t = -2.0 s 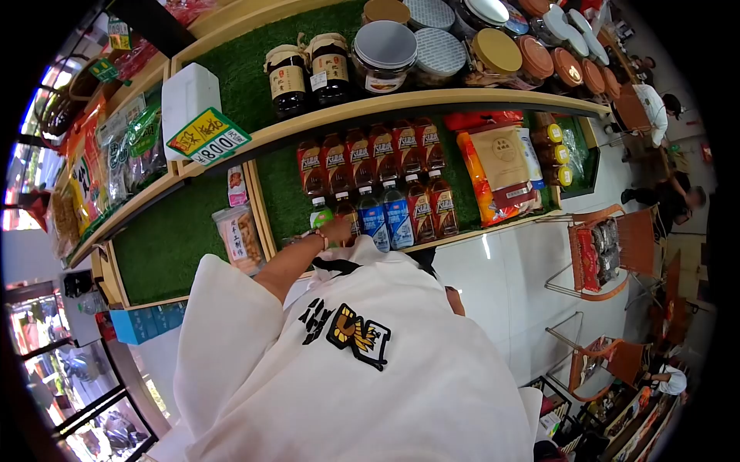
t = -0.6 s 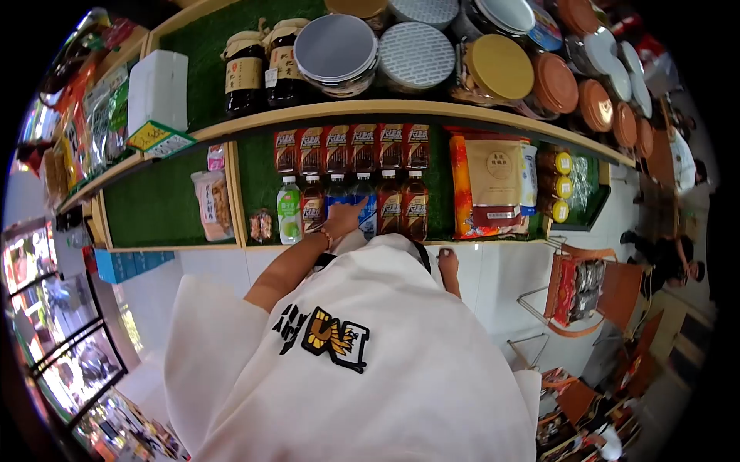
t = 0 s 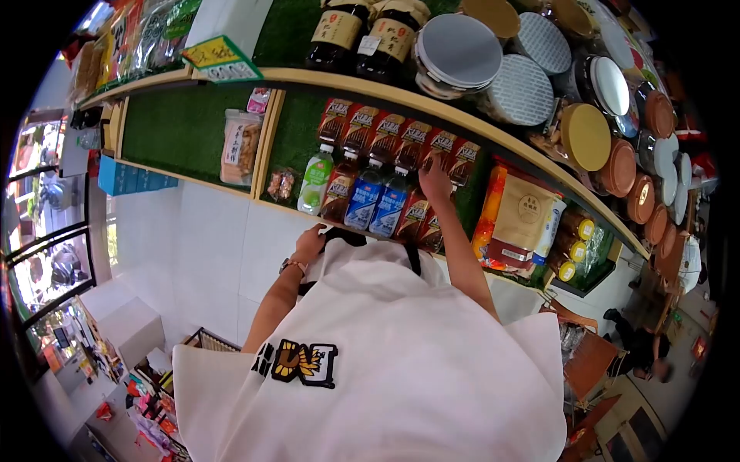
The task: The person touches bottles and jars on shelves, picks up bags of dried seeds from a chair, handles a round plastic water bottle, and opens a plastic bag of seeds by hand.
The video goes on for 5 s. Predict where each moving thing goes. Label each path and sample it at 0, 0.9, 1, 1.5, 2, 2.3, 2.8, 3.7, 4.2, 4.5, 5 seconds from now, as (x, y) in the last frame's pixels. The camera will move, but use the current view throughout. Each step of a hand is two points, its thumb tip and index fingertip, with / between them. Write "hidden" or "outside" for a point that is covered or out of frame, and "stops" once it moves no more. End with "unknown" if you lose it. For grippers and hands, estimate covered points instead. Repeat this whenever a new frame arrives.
left hand: (323, 235)/(325, 226) (349, 213)/(353, 206) (361, 200)/(366, 192) (395, 52)/(387, 20) (473, 19)/(478, 11) (519, 27)/(508, 9) (516, 35)/(503, 11) (515, 31)/(503, 9) (516, 27)/(506, 8) (520, 27)/(509, 8) (512, 26)/(505, 11)
right hand: (423, 169)/(431, 160) (447, 216)/(453, 210) (439, 237)/(445, 228) (468, 245)/(478, 237) (487, 243)/(496, 238) (510, 203)/(524, 192) (538, 62)/(557, 40) (630, 110)/(642, 111) (643, 169)/(660, 168) (643, 112)/(657, 105) (656, 186)/(680, 191)

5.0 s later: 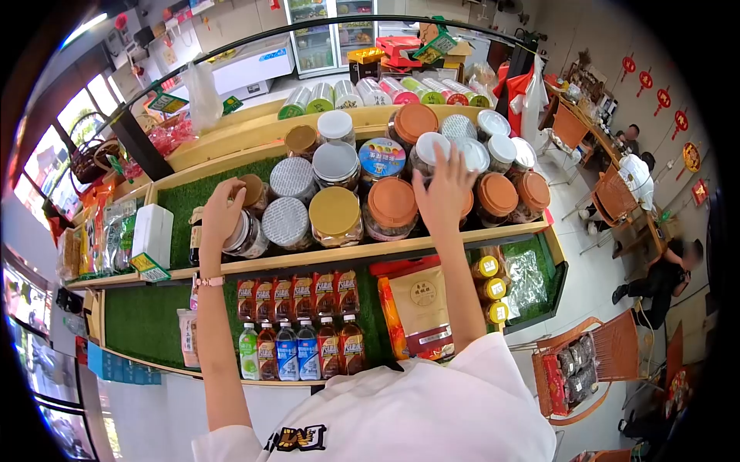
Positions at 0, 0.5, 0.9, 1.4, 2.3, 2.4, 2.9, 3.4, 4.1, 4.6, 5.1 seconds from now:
left hand: (242, 192)/(239, 185) (241, 187)/(239, 182) (240, 187)/(238, 183) (237, 187)/(235, 184) (236, 185)/(235, 183) (234, 186)/(234, 184) (247, 308)/(247, 308) (290, 425)/(295, 427) (355, 397)/(354, 398) (436, 415)/(431, 415) (479, 401)/(475, 401)
right hand: (423, 174)/(441, 148) (461, 148)/(474, 130) (480, 145)/(488, 138) (493, 130)/(502, 128) (542, 182)/(544, 186) (539, 183)/(542, 184) (492, 242)/(509, 233) (408, 404)/(411, 396) (429, 455)/(428, 454) outside outside

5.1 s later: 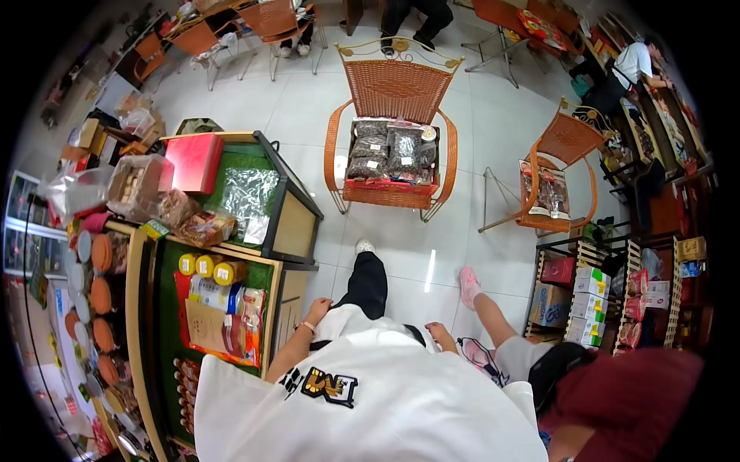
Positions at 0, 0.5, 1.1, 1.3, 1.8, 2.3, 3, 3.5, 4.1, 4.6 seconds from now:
clear zip bag of black melon seeds: (405, 152) (405, 152) (405, 152) (405, 152) (403, 152) (401, 127) (389, 102) (369, 6) (354, 5) (403, 41)
left hand: (331, 301)/(332, 303) (340, 208)/(341, 213) (347, 207)/(346, 212) (348, 199)/(348, 206) (396, 150)/(389, 156) (393, 127)/(386, 132) (361, 118)/(372, 122) (282, 44)/outside (249, 40)/outside (279, 87)/(318, 80)
right hand: (429, 321)/(429, 323) (431, 234)/(432, 237) (437, 236)/(439, 241) (442, 203)/(443, 208) (409, 149)/(421, 152) (413, 131)/(420, 133) (415, 112)/(422, 96) (426, 59)/(454, 25) (448, 37)/(434, 16) (497, 108)/(477, 56)

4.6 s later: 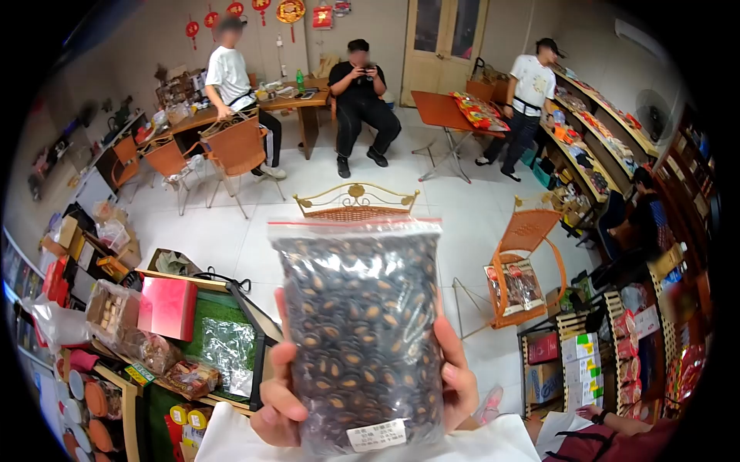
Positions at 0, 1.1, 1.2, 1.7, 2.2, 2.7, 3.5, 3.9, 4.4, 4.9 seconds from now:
clear zip bag of black melon seeds: (362, 338) (475, 309) (463, 365) hidden hidden hidden hidden hidden hidden hidden
left hand: (263, 400)/(300, 421) (493, 394)/(522, 368) (484, 460)/(512, 428) unknown
right hand: (452, 366)/(434, 310) (519, 287)/(490, 284) (509, 318)/(478, 323) outside unknown

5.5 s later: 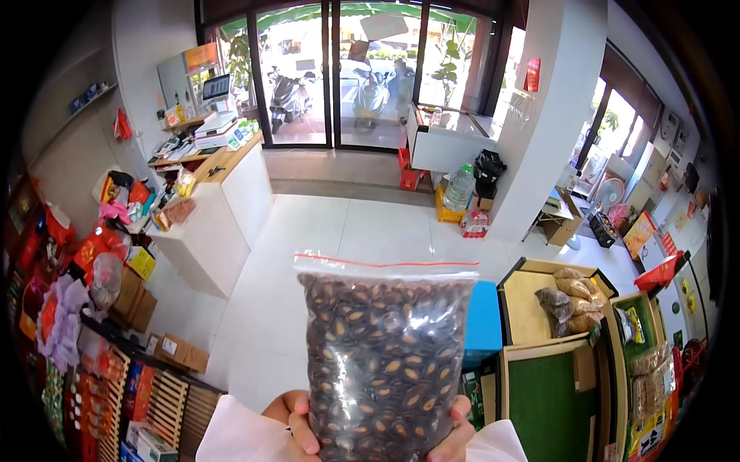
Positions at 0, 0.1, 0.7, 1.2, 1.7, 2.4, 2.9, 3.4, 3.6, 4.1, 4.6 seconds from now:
clear zip bag of black melon seeds: (384, 360) (368, 292) (386, 144) (432, 122) (479, 103) (503, 165) (554, 203) (574, 273) (556, 284) (550, 274) (550, 274)
left hand: outside/(304, 451) (323, 415)/(298, 384) (339, 217)/(329, 189) (385, 169)/(391, 163) (441, 126)/(447, 124) (494, 168)/(497, 182) (544, 211)/(548, 216) (558, 272)/(559, 274) (536, 262)/(534, 265) (499, 226)/(496, 228) (444, 208)/(441, 211)
right hand: (459, 418)/(407, 434) (447, 374)/(394, 387) (434, 226)/(396, 230) (467, 170)/(437, 168) (501, 145)/(477, 135) (501, 175)/(509, 182) (530, 213)/(537, 222) (559, 278)/(556, 291) (546, 287)/(541, 300) (536, 280)/(526, 285) (493, 227)/(491, 235)

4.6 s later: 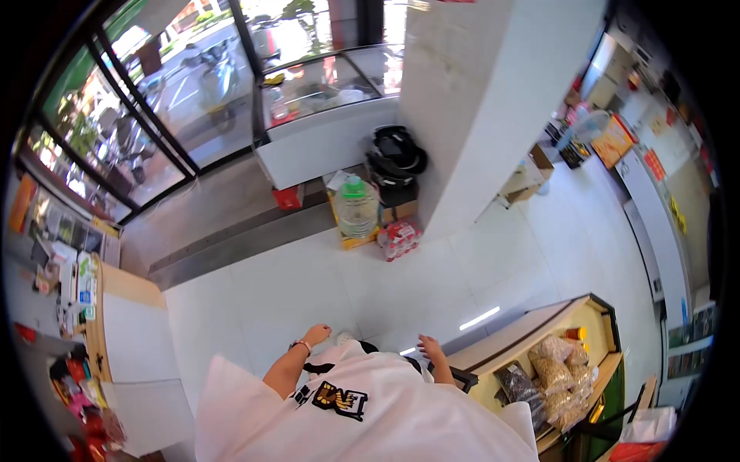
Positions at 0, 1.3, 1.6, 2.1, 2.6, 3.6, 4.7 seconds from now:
clear plastic water bottle with blue lid: (277, 107) (277, 107) (277, 107) (276, 101) (279, 90) (244, 51) (211, 35)
left hand: (330, 329)/(329, 330) (261, 244)/(263, 247) (267, 209)/(269, 209) (278, 116)/(269, 105) (282, 103)/(286, 86) (236, 70)/(253, 38) (197, 49)/(210, 34)
right hand: (420, 335)/(421, 339) (290, 200)/(296, 205) (337, 232)/(343, 237) (301, 186)/(305, 190) (278, 100)/(288, 98) (230, 65)/(262, 47) (198, 59)/(213, 38)

